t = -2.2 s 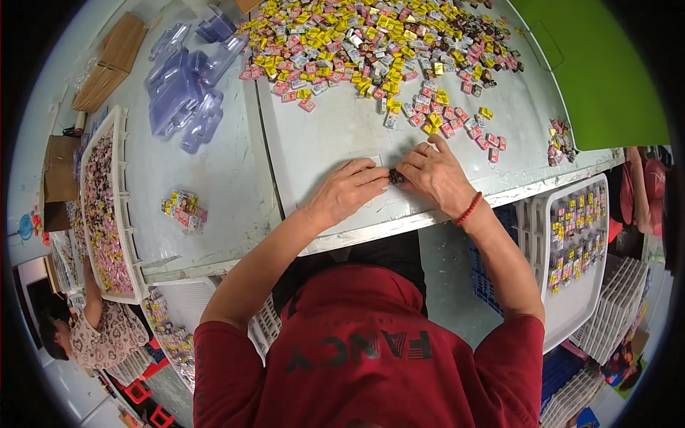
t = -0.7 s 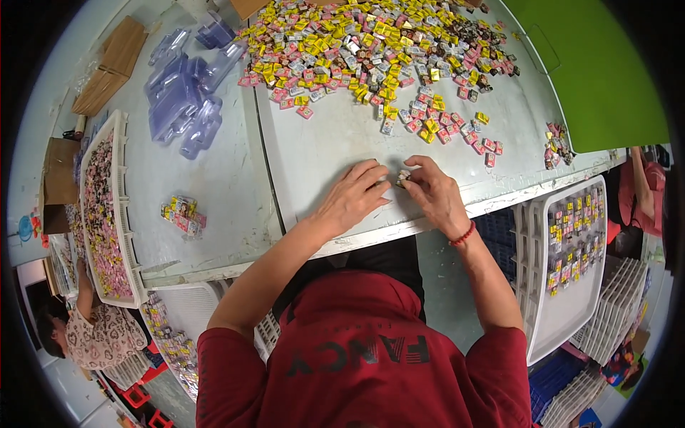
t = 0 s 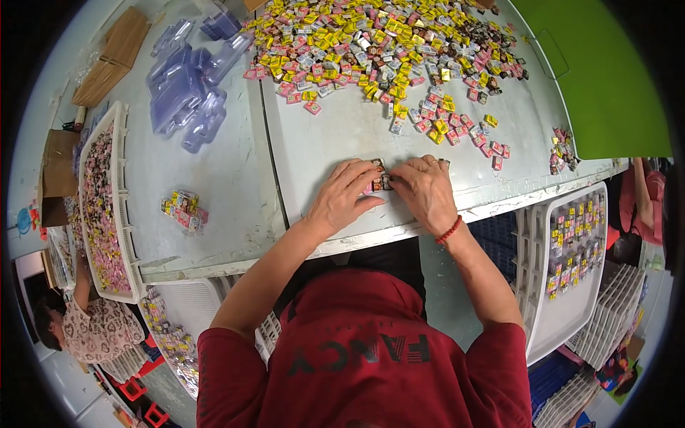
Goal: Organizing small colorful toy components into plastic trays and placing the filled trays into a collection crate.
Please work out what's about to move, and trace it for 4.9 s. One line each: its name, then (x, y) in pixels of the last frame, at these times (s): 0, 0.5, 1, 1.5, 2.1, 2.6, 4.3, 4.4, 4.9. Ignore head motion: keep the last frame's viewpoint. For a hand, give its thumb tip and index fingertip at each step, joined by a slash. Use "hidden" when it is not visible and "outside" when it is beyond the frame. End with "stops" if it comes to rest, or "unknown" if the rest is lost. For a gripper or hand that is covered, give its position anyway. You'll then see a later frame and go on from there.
small brown and white toy piece: (377, 164) (386, 166) (383, 167) (424, 171) (398, 179) (397, 190) stops
small yellow toy piece: hidden hidden hidden (435, 135) (435, 135) (429, 137) (404, 179) hidden hidden
left hand: (378, 200)/(377, 174) (373, 171)/(377, 165) (370, 170)/(373, 164) (395, 194)/(393, 152) (387, 202)/(392, 158) (387, 211)/(389, 157) (360, 192)/(363, 171) (360, 189)/(363, 176) (358, 190)/(364, 179)
right hand: (396, 183)/(396, 174) (395, 184)/(396, 177) (402, 181)/(402, 170) (424, 177)/(426, 170) (405, 181)/(408, 176) (435, 147)/(438, 136) (390, 193)/(389, 173) (386, 188)/(383, 172) (383, 187)/(377, 174)

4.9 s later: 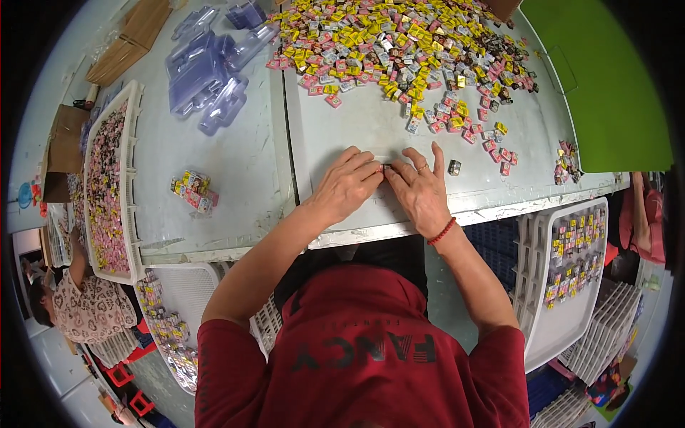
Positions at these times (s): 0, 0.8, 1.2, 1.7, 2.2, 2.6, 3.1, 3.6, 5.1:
small yellow toy piece: hidden hidden hidden (459, 124) (451, 136) (450, 137) (442, 137) (449, 141) (452, 144)
left hand: (372, 184)/(379, 173) (371, 202)/(377, 184) (403, 154)/(413, 142) (425, 153)/(432, 141) (418, 134)/(423, 120) (425, 138)/(431, 120) (443, 130)/(447, 118) (430, 137)/(438, 115) (431, 140)/(441, 123)
right hand: (397, 183)/(391, 170) (390, 201)/(388, 184) (448, 158)/(452, 141) (447, 135)/(453, 124) (442, 153)/(446, 142) (441, 153)/(446, 142) (445, 144)/(450, 140) (445, 150)/(451, 143) (445, 154)/(447, 139)

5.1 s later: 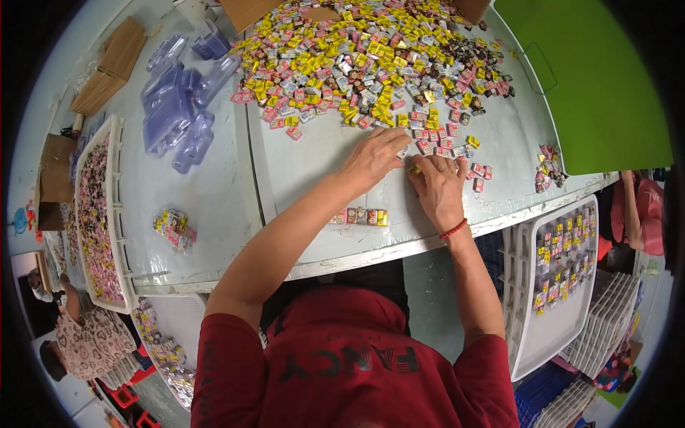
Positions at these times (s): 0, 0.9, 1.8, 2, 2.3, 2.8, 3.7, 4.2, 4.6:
clear plastic blister tray for toy pieces: (353, 215) (353, 215) (353, 215) (353, 215) (353, 215) (339, 208) (183, 217) (184, 205) (189, 189)
small yellow toy piece: (381, 217) (381, 217) (381, 217) (381, 217) (381, 217) (364, 218) hidden hidden hidden
small yellow toy piece: (414, 168) (356, 204) (348, 207) (348, 207) (348, 207) (326, 212) hidden hidden hidden
small white and blue toy piece: (404, 152) (377, 160) stops
left hand: (398, 161)/(407, 142) (353, 208)/(357, 196) (351, 246)/(342, 188) (346, 241)/(337, 191) (308, 203)/(306, 189) (300, 193)/(300, 187) (148, 205)/(152, 199) (178, 247)/(185, 231) (185, 240)/(191, 225)
right hand: (414, 173)/(415, 158) (370, 203)/(369, 195) (356, 240)/(369, 193) (356, 240)/(366, 198) (406, 208)/(412, 191) (381, 209)/(382, 211) (200, 225)/(208, 209) (203, 225)/(187, 174) (212, 208)/(198, 160)

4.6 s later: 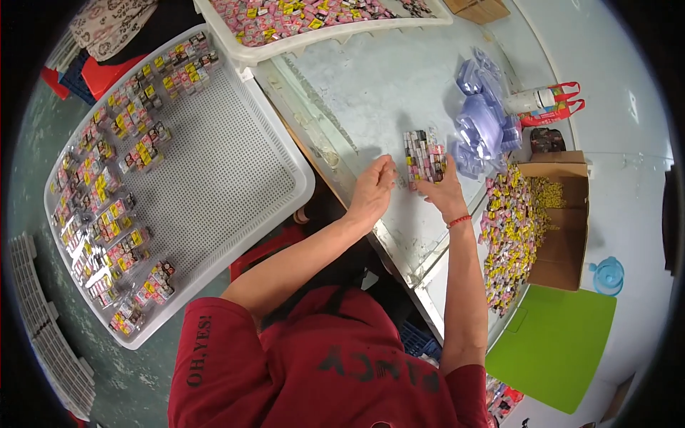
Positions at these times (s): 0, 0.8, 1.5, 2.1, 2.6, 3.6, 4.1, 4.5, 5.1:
clear plastic blister tray for toy pieces: (433, 158) (445, 168) hidden hidden hidden (447, 205) stops
stack of filled clear blister trays: (416, 158) (416, 158) (416, 158) (413, 164) (378, 159) (194, 180) (190, 196) (195, 192) (195, 186)
left hand: (393, 165)/(391, 158) (395, 163)/(390, 156) (396, 149)/(384, 143) (432, 142)/(416, 156) (381, 134)/(372, 138) (172, 174)/(181, 176) (189, 179)/(172, 164) (213, 213)/(172, 174) (212, 215)/(173, 176)
right hand: (415, 182)/(445, 155) (435, 172)/(459, 164) (442, 172)/(463, 162) (424, 156)/(425, 155) (399, 150)/(397, 140) (305, 193)/(306, 174) (302, 199)/(304, 179) (299, 201)/(302, 182) (299, 205)/(301, 184)

